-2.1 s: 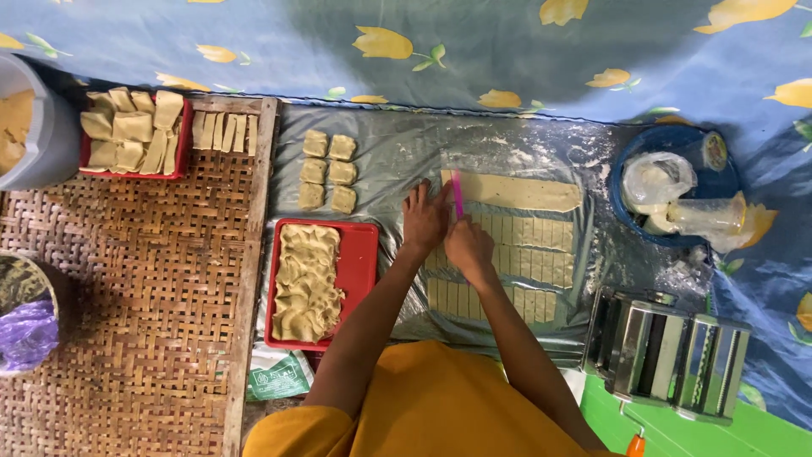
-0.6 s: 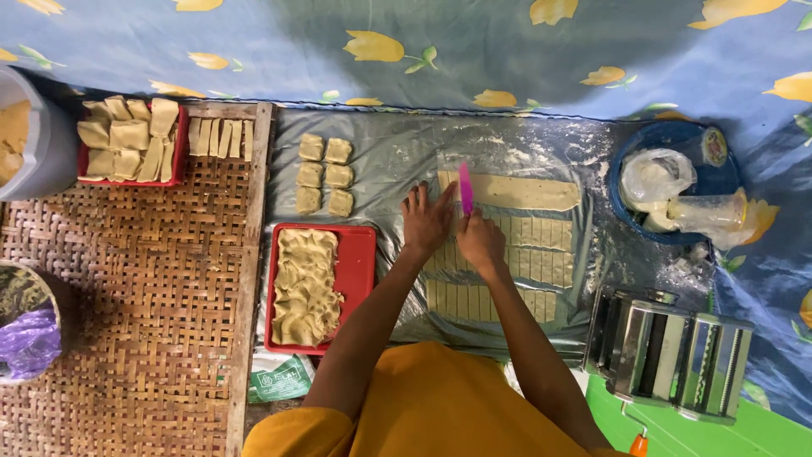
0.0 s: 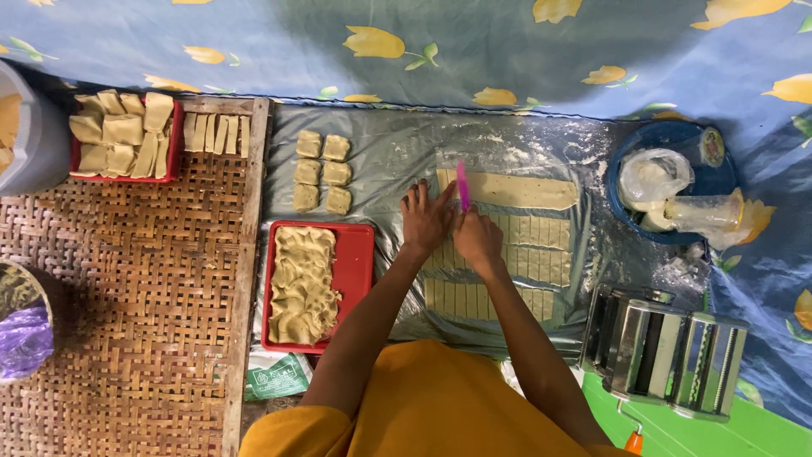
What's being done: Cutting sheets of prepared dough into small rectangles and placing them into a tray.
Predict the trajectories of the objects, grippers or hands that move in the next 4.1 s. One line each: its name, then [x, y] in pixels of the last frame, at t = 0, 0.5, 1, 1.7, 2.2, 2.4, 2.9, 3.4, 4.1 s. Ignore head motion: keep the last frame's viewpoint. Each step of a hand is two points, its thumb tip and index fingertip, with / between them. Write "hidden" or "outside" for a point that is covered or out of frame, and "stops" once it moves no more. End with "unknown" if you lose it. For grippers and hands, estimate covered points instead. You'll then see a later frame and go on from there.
pink plastic spatula: [463, 192] [463, 197] [466, 216] [472, 189] [475, 192] [474, 194] [473, 194] [474, 194] [477, 216]
left hand: [451, 210]/[454, 183] [453, 210]/[454, 185] [452, 212]/[454, 184] [458, 216]/[453, 182] [466, 221]/[465, 189] stops
right hand: [460, 216]/[467, 222] [462, 221]/[470, 227] [464, 241]/[472, 248] [470, 214]/[476, 219] [472, 219]/[480, 222] [470, 220]/[480, 222] [468, 221]/[477, 222] [466, 222]/[478, 220] [472, 243]/[479, 248]

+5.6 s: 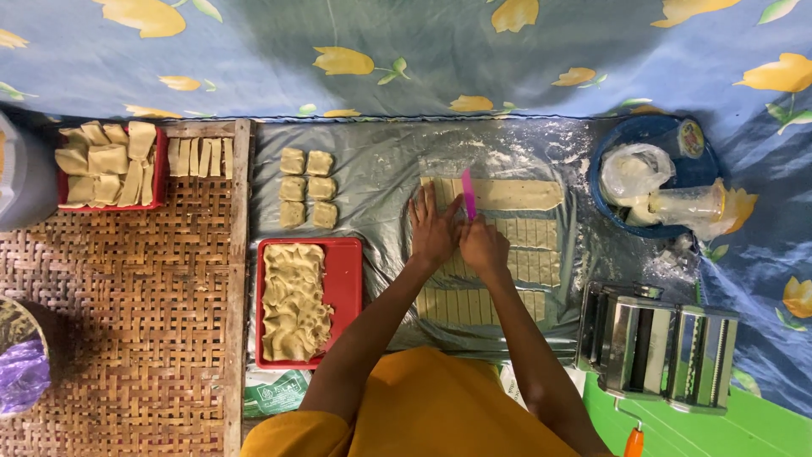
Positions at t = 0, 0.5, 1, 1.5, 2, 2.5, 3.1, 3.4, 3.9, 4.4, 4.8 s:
pink plastic spatula: [468, 198] [469, 207] [473, 223] [468, 196] [479, 200] [478, 198] [480, 209] [484, 218] [483, 208] [474, 206] [470, 212]
left hand: [463, 227]/[461, 197] [463, 227]/[461, 198] [463, 229]/[461, 200] [463, 227]/[462, 203] [468, 231]/[468, 200] [470, 229]/[468, 202] [470, 232]/[466, 204] [468, 236]/[461, 209] [461, 246]/[456, 219] [459, 239]/[449, 214] [461, 238]/[450, 213]
right hand: [467, 227]/[474, 230] [463, 234]/[473, 240] [470, 250]/[480, 255] [462, 221]/[471, 230] [477, 226]/[485, 230] [472, 228]/[482, 229] [475, 233]/[483, 240] [478, 244]/[488, 250] [480, 231]/[486, 241] [472, 229]/[478, 236] [468, 236]/[477, 242]

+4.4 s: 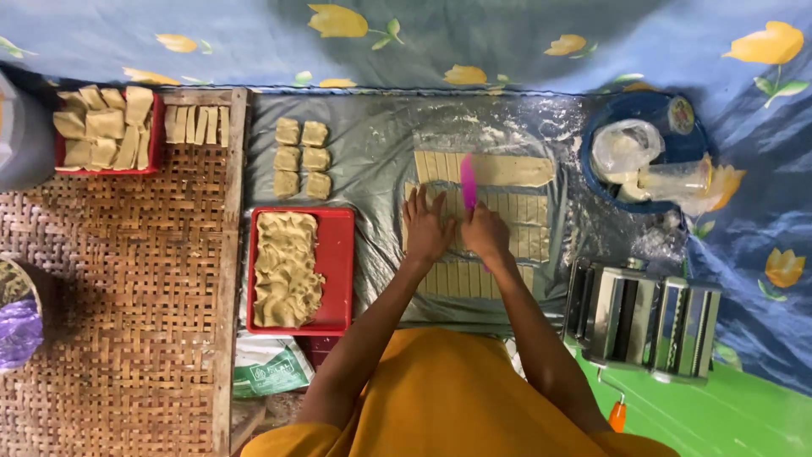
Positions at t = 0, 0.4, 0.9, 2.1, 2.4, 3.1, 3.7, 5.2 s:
pink plastic spatula: [468, 185] [465, 192] [470, 185] [482, 180] [483, 182] [487, 207] [494, 177] [493, 192]
left hand: [453, 218]/[443, 193] [454, 217]/[445, 192] [447, 212]/[448, 190] [471, 208]/[475, 186] [471, 210]/[474, 188] [469, 212]/[473, 192] [475, 212]/[480, 191] [478, 213]/[480, 189]
right hand: [466, 207]/[471, 216] [462, 215]/[470, 222] [470, 209]/[477, 210] [479, 207]/[487, 212] [480, 209]/[488, 214] [486, 234]/[491, 241] [492, 203]/[499, 210] [486, 218]/[497, 225]

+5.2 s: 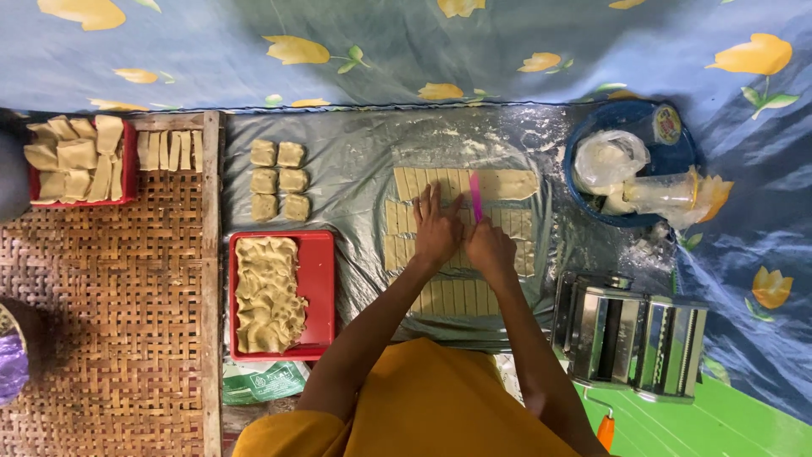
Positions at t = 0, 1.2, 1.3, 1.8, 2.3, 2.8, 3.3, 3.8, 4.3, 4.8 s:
pink plastic spatula: [476, 201] [487, 189] [487, 191] [486, 189] [486, 202] [491, 211] [494, 184] [497, 185] [494, 184] [500, 207]
left hand: [461, 223]/[462, 199] [472, 223]/[475, 194] [473, 223]/[476, 195] [476, 223]/[476, 196] [479, 224]/[476, 195] [476, 224]/[475, 195] [483, 227]/[481, 194] stops
right hand: [469, 227]/[482, 234] [488, 216]/[495, 218] [487, 216]/[494, 222] [488, 216]/[493, 217] [479, 232]/[491, 235] [488, 239]/[499, 243] [495, 211]/[502, 216] [498, 212]/[503, 215] [495, 216]/[502, 215] [494, 234]/[506, 238]

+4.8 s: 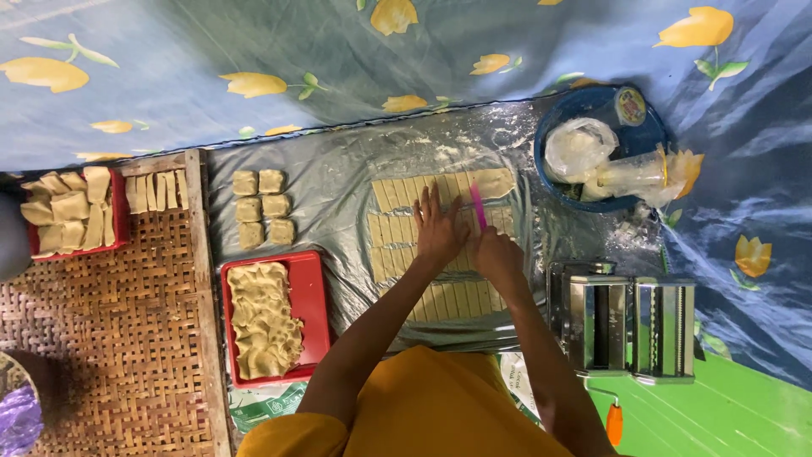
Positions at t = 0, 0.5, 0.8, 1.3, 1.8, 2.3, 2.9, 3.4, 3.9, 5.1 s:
pink plastic spatula: [478, 209] [479, 210] [476, 184] [483, 184] [484, 183] [483, 183] [493, 212] [492, 184] stops
left hand: [468, 227]/[460, 201] [465, 227]/[459, 201] [470, 225]/[466, 197] [476, 228]/[475, 193] stops
right hand: [474, 237]/[488, 240] [479, 233]/[488, 240] [476, 211]/[484, 218] [485, 211]/[490, 218] [485, 211]/[490, 213] [483, 210]/[492, 213] [493, 237]/[502, 248] [490, 211]/[497, 220] stops

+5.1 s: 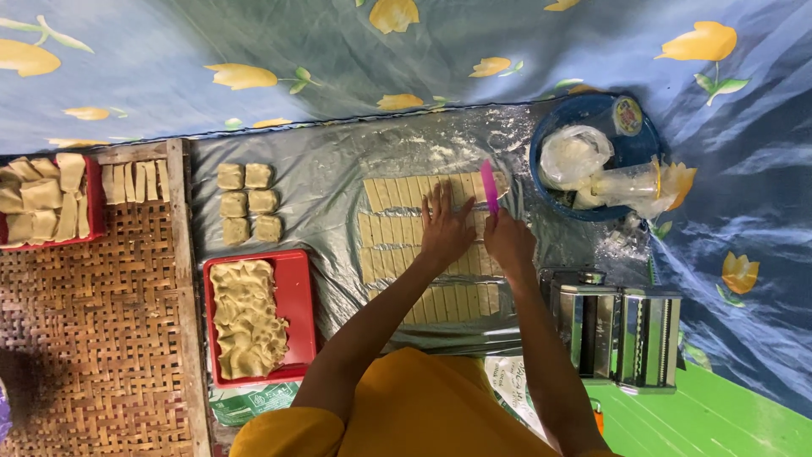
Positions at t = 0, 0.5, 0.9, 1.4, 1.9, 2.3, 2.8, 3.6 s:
pink plastic spatula: [490, 190] [488, 200] [494, 216] [498, 193] [500, 192] [497, 197] [507, 218] [536, 237]
left hand: [473, 233]/[473, 201] [475, 234]/[475, 203] [475, 233]/[475, 205] [474, 234]/[472, 207] [481, 236]/[479, 207] [484, 238]/[479, 211] [474, 231]/[473, 211] [497, 188]/[498, 181]
right hand: [489, 216]/[496, 223] [488, 226]/[495, 236] [495, 241]/[500, 250] [496, 219]/[504, 228] [498, 218]/[504, 226] [497, 223]/[502, 232] [507, 244]/[511, 253] [522, 269]/[515, 280]

